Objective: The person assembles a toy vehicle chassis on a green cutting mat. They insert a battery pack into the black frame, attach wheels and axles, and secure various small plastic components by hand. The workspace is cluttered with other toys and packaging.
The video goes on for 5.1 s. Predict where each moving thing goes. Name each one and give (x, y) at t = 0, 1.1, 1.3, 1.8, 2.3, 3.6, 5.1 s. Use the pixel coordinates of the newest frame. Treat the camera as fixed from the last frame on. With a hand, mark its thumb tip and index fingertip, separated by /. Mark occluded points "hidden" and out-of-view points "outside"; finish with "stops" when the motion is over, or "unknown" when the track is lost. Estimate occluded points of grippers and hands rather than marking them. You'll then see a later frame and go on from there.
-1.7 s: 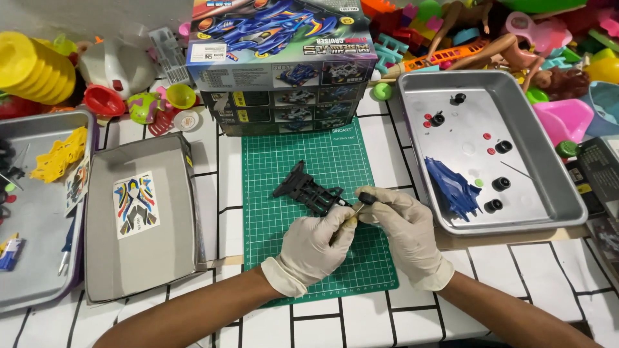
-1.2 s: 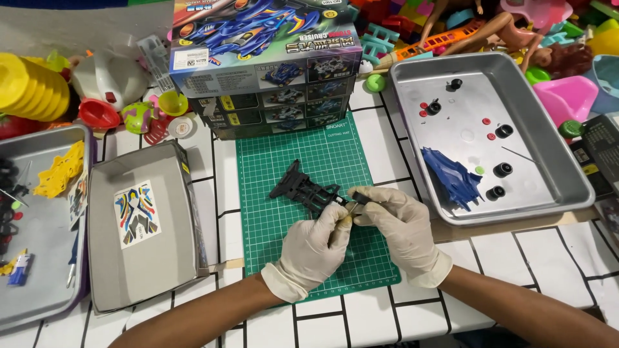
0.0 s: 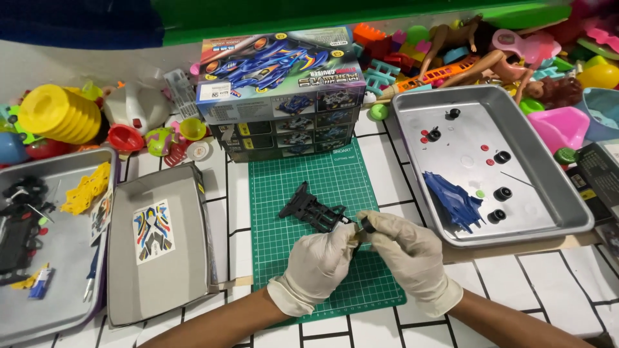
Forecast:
black toy car chassis: (316, 213) (319, 207) (318, 204) (323, 209) (326, 215) stops
black wheel with metal axle: (368, 225) (354, 255) (354, 251) (352, 258) (350, 248) (350, 243) (352, 239)
left hand: (341, 240)/(351, 226) (330, 224)/(312, 192) (330, 224)/(310, 191) (337, 236)/(315, 191) (344, 239)/(316, 194) (345, 239)/(319, 196) (340, 235)/(320, 201)
right hand: (374, 240)/(372, 218) (364, 247)/(352, 247) (362, 243)/(350, 246) (361, 252)/(349, 251) (355, 241)/(348, 236) (354, 238)/(353, 236) (354, 242)/(353, 231)

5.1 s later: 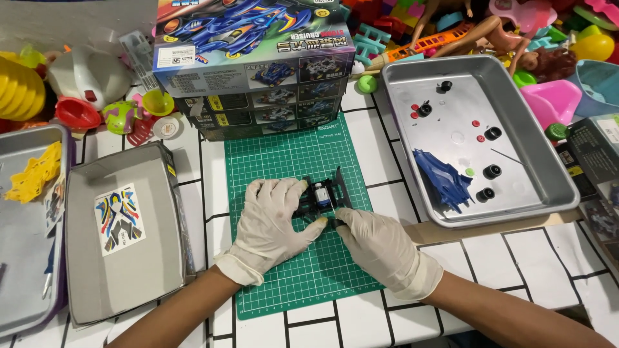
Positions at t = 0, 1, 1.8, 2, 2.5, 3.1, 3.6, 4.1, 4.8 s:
small light green gear: (469, 172) (469, 172) (459, 148) (456, 142) (323, 179) hidden hidden hidden hidden
left hand: (326, 219)/(304, 182) (326, 224)/(300, 177) (322, 216)/(298, 178) (322, 215)/(301, 181) (322, 219)/(303, 182) (323, 218)/(301, 183) (323, 218)/(301, 182) (320, 178)/(314, 170) (329, 183)/(329, 178)
right hand: (341, 225)/(339, 213) (491, 162)/(472, 154) (460, 166)/(470, 173) (459, 145)/(462, 139) (329, 179)/(324, 171) (328, 179)/(321, 175) (331, 181)/(319, 170) (344, 226)/(338, 209) (342, 224)/(340, 213)

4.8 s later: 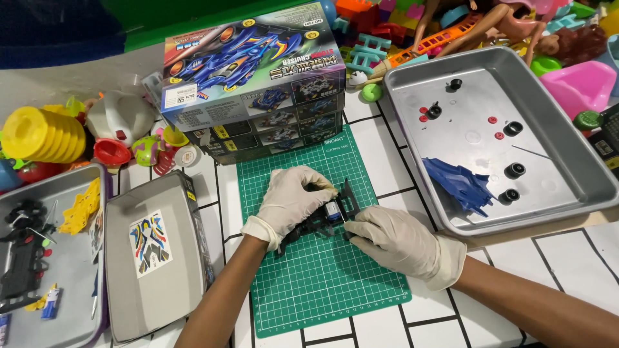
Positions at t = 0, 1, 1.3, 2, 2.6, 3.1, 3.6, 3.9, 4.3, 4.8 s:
black toy car chassis: (319, 218) (326, 211) (327, 212) (328, 212) (332, 210) (347, 219) (346, 217) (347, 218) (346, 215) (337, 185)
black wheel with metal axle: (350, 234) (352, 228) (350, 229) (354, 230) (353, 232) (349, 235) (349, 235) (348, 229) (349, 225) (361, 219)
left hand: (334, 196)/(334, 191) (338, 242)/(328, 192) (338, 244)/(328, 193) (341, 242)/(333, 187) (340, 239)/(332, 192) (334, 221)/(359, 189) (352, 248)/(354, 184) (352, 230)/(350, 195) (357, 226)/(350, 193) (363, 258)/(318, 259)
right hand: (352, 235)/(349, 225) (354, 231)/(348, 220) (359, 228)/(355, 224) (348, 237)/(373, 231) (347, 238)/(370, 234) (345, 244)/(360, 183) (349, 250)/(357, 180) (353, 232)/(354, 183) (352, 225)/(356, 185) (361, 224)/(388, 175)

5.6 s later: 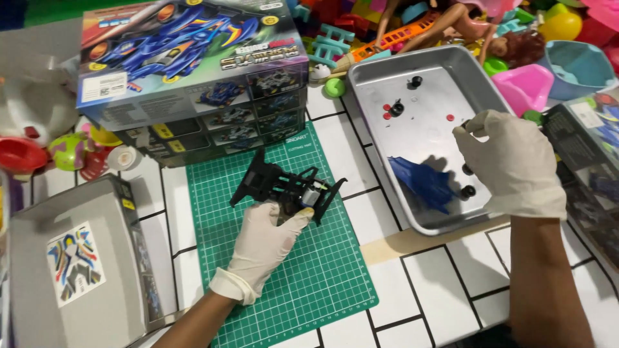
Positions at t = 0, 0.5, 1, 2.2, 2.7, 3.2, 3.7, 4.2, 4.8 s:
black toy car chassis: (286, 190) (288, 192) (304, 210) (304, 215) (303, 212) (307, 234) (308, 235) (311, 234) (326, 211)
black toy wheel: (467, 169) (474, 154) (355, 196) (352, 195) (351, 191) (355, 196) (355, 197) (352, 195) (371, 192)
left hand: (310, 209)/(296, 227) (314, 212)/(306, 226) (336, 236)/(329, 213) (326, 245)/(326, 226) (323, 244)/(331, 229) (325, 261)/(331, 239) (322, 269)/(336, 246) (331, 261)/(341, 238) (329, 267)/(321, 208)
right hand: (459, 132)/(469, 134) (461, 158)/(472, 152) (358, 208)/(364, 200) (362, 207)/(364, 202) (353, 224)/(352, 197) (325, 254)/(347, 185) (334, 251)/(344, 192) (332, 246)/(344, 194) (342, 232)/(365, 181)

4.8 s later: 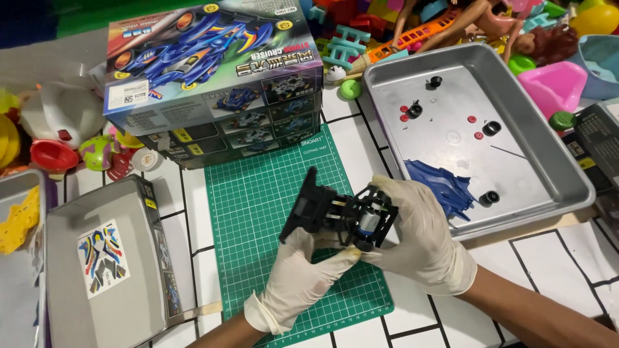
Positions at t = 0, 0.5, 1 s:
black toy car chassis: (339, 213) (321, 202) (315, 216)
black toy wheel: (381, 198) (341, 307) (341, 307)
left hand: (342, 270)/(334, 210) (316, 218)/(335, 207) (299, 214)/(302, 204)
right hand: (355, 234)/(379, 184) (339, 279)/(370, 183) (517, 147)/(506, 141)

